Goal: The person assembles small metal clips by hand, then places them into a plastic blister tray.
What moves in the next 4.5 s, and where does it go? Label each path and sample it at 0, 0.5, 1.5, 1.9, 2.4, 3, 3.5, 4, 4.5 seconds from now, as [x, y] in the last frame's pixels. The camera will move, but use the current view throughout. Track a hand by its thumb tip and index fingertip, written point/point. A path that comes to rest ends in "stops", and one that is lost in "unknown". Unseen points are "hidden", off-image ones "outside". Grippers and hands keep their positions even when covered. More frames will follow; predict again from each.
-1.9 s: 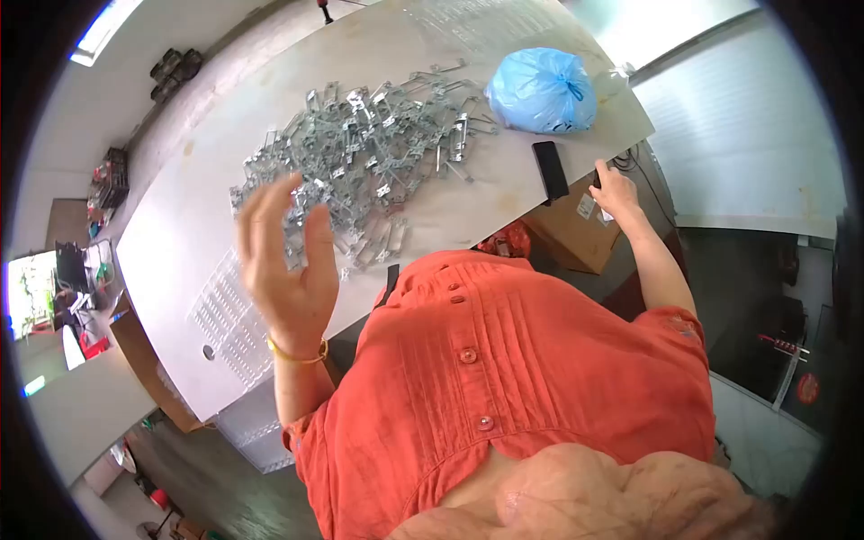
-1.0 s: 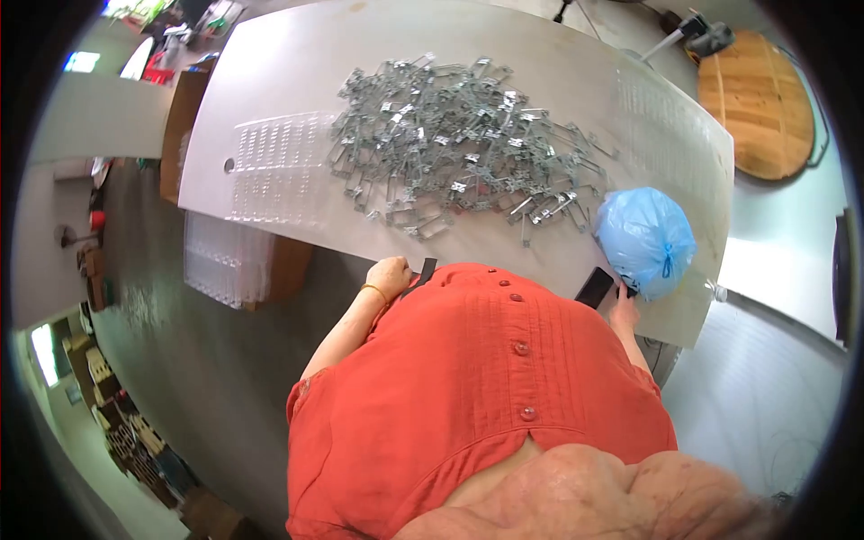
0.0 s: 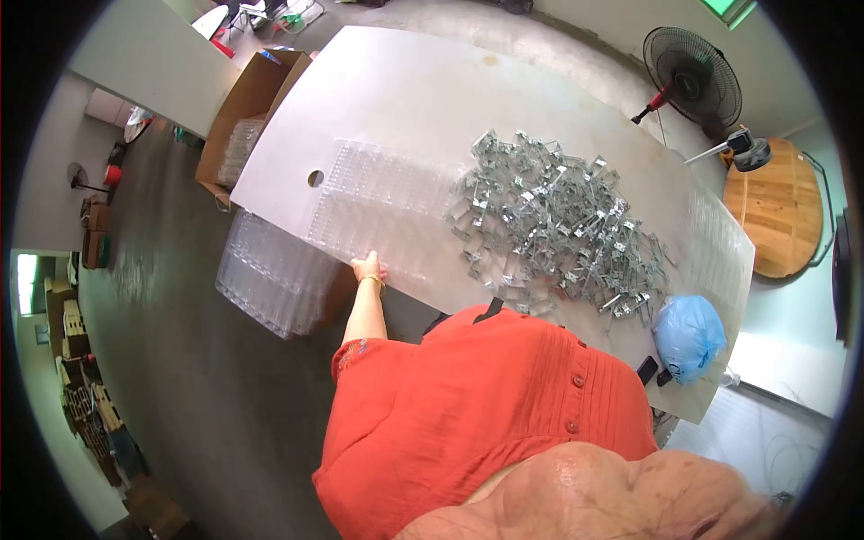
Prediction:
crumpled white tissue: hidden hidden [698, 496] outside [660, 470] [607, 342] [591, 318] [630, 310] [628, 315]
clear plastic blister tray: [382, 216] [378, 200] stops
left hand: [374, 249]/[362, 257] [365, 246]/[354, 241] [407, 311]/[409, 316] [416, 305]/[413, 308] [421, 323]/[415, 324] [491, 292]/[485, 293] [499, 285]/[494, 284] [501, 302]/[496, 301] [496, 313]/[485, 310]
right hand: [594, 360]/[601, 362] [570, 339]/[572, 334] [707, 499]/[700, 498] [637, 509]/[610, 535] [698, 463]/[699, 461] [616, 329]/[617, 324] [605, 306]/[613, 302] [646, 296]/[655, 283] [643, 300]/[645, 292]

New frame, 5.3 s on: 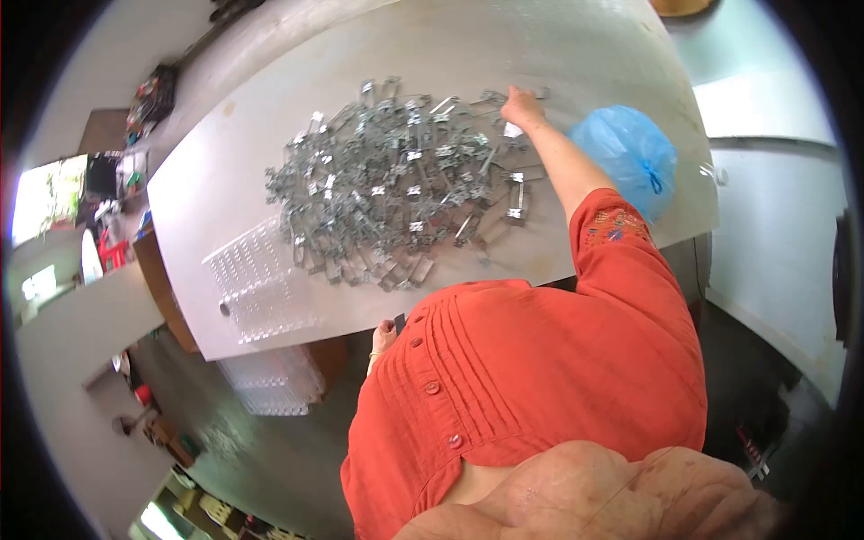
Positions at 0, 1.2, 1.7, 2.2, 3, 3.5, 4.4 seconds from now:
crumpled white tissue: [513, 130] hidden hidden [508, 248] [484, 271] [606, 271] hidden
left hand: [398, 321]/[396, 322] [390, 308]/[388, 306] [396, 310]/[392, 309] [421, 284]/[422, 284] [469, 272]/[466, 278] [474, 279]/[466, 283] [471, 280]/[458, 283]
right hand: [512, 103]/[508, 91] [554, 175]/[554, 168] [547, 180]/[548, 176] [495, 225]/[499, 219] [478, 283]/[474, 273] [610, 265]/[607, 247] [639, 229]/[651, 229]

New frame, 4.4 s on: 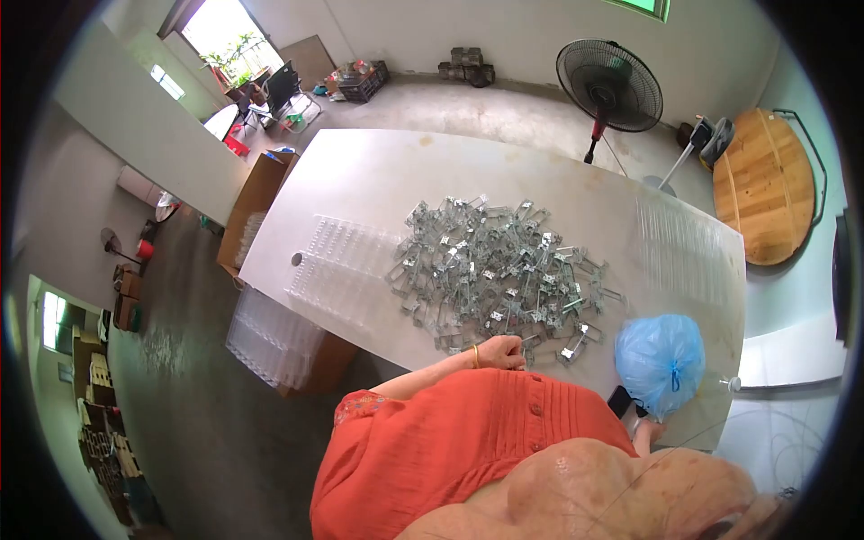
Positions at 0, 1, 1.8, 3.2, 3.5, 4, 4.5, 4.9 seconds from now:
left hand: [523, 360]/[512, 359] [519, 370]/[512, 360] [514, 368]/[508, 358] [499, 367]/[491, 356] stops
right hand: [650, 418]/[659, 422] [635, 411]/[644, 411] [617, 414]/[635, 416] [596, 407]/[633, 400] [595, 411]/[636, 398] [597, 424]/[638, 403] [597, 421]/[612, 416] [599, 420]/[605, 417]

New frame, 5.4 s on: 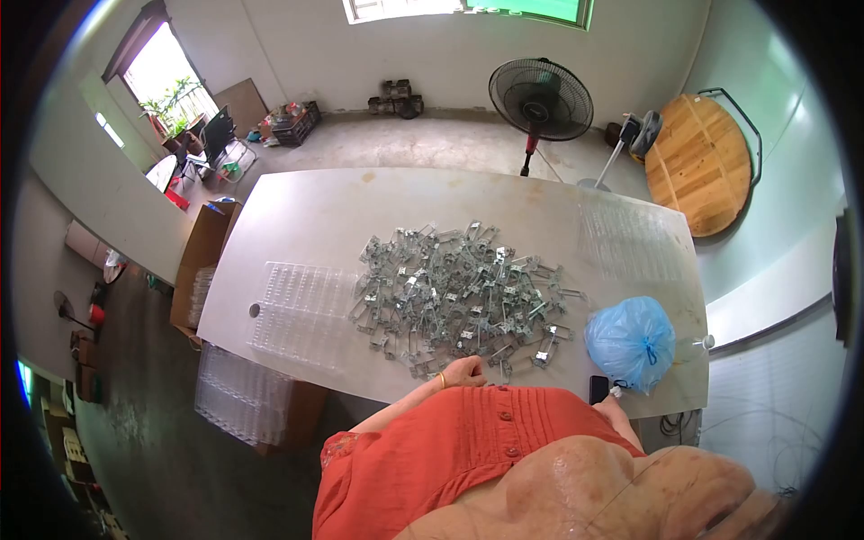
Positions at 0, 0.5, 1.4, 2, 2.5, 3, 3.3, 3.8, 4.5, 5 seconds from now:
thin metal pin: [498, 352] [501, 352] [502, 352] [506, 357] [510, 362] [481, 346] [478, 361] [450, 346] [406, 363] [427, 365]
left hand: [485, 381]/[475, 375] [486, 379]/[477, 373] [491, 378]/[481, 372] [481, 366]/[475, 365] [505, 364]/[499, 361] [448, 347]/[444, 337] [313, 356]/[307, 364] [303, 358]/[297, 361] [297, 352]/[290, 355] [341, 312]/[340, 306]
right hand: [587, 412]/[610, 395] [585, 416]/[612, 394] [584, 408]/[614, 389] [614, 393]/[623, 390] [521, 364]/[516, 359] [475, 372]/[471, 367] [480, 361]/[480, 357] [425, 368]/[427, 364] [401, 362]/[401, 365] [422, 367]/[421, 370]

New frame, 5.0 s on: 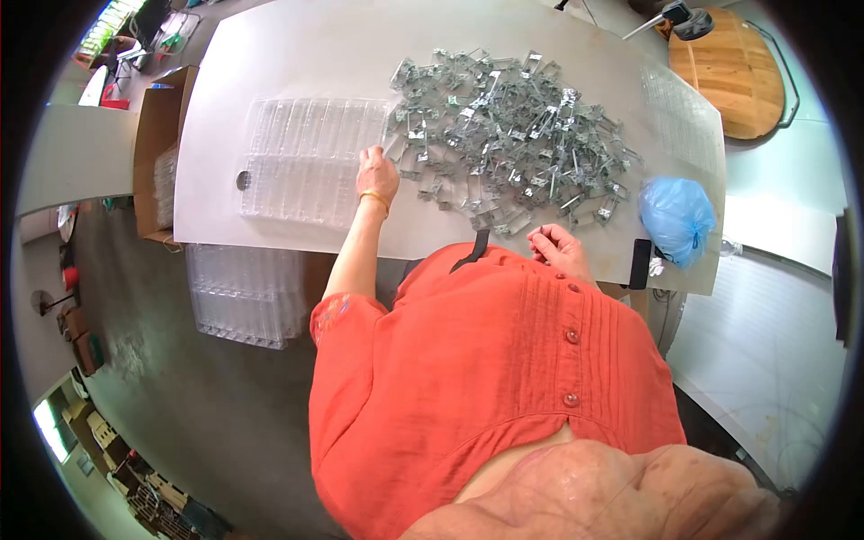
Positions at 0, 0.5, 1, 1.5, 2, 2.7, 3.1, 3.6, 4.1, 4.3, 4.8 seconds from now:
thin metal pin: [535, 231] [556, 211] [576, 194] [576, 186] hidden hidden hidden [621, 220] stops
small metal clip: hidden hidden hidden hidden hidden hidden hidden hidden hidden [495, 199] [501, 223]
left hand: [382, 158]/[380, 150] [419, 121]/[405, 113] [432, 122]/[411, 119] [395, 149]/[377, 143] [373, 192]/[362, 188] [475, 227]/[467, 222] [476, 238]/[468, 234] [503, 190]/[500, 171] [509, 207]/[512, 189] [494, 210]/[494, 194] [503, 224]/[495, 223]
right hand: [536, 235]/[531, 237] [570, 230]/[564, 232] [563, 217]/[558, 221] [560, 207]/[557, 212] [576, 234]/[571, 236] [621, 228]/[624, 232] [619, 217]/[621, 222] [603, 194]/[604, 189] [549, 212]/[550, 187] [558, 216]/[556, 200] [553, 248]/[552, 240]

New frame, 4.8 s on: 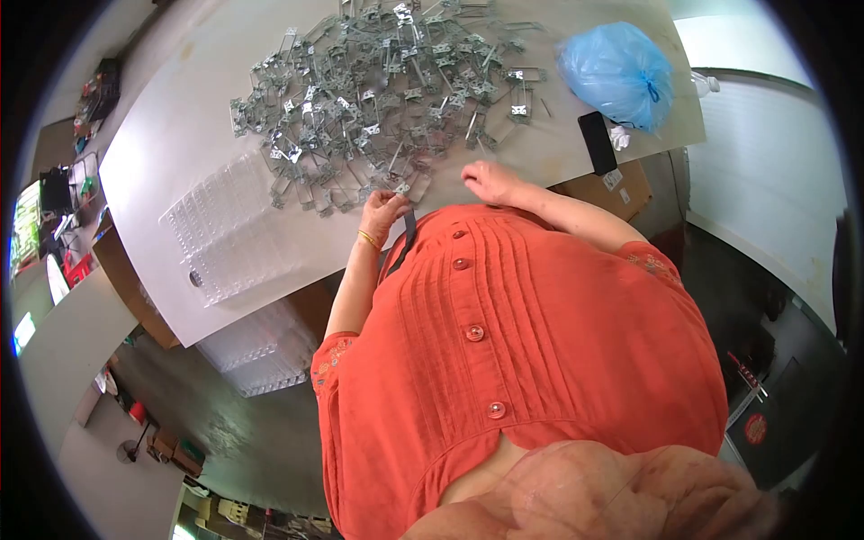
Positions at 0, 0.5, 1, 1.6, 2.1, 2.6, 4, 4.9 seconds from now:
thin metal pin: [545, 107] [545, 107] [545, 107] [545, 107] [544, 102] [534, 112] [287, 226] [305, 160]
small metal clip: [401, 190] [394, 221] [408, 193] [417, 198] [436, 181] [430, 178] [284, 206] [299, 163]
left hand: [400, 194]/[397, 192] [394, 217]/[392, 215] [395, 173]/[414, 162] [414, 177]/[424, 176] [441, 187]/[426, 184] [428, 175]/[423, 178] [265, 207]/[293, 203] [294, 172]/[317, 154]
right hand: [469, 185]/[467, 177] [478, 157]/[489, 152] [417, 181]/[416, 185] [474, 158]/[473, 163] [543, 104]/[551, 104] [541, 110]/[549, 115] [297, 205]/[302, 200] [315, 162]/[322, 164]

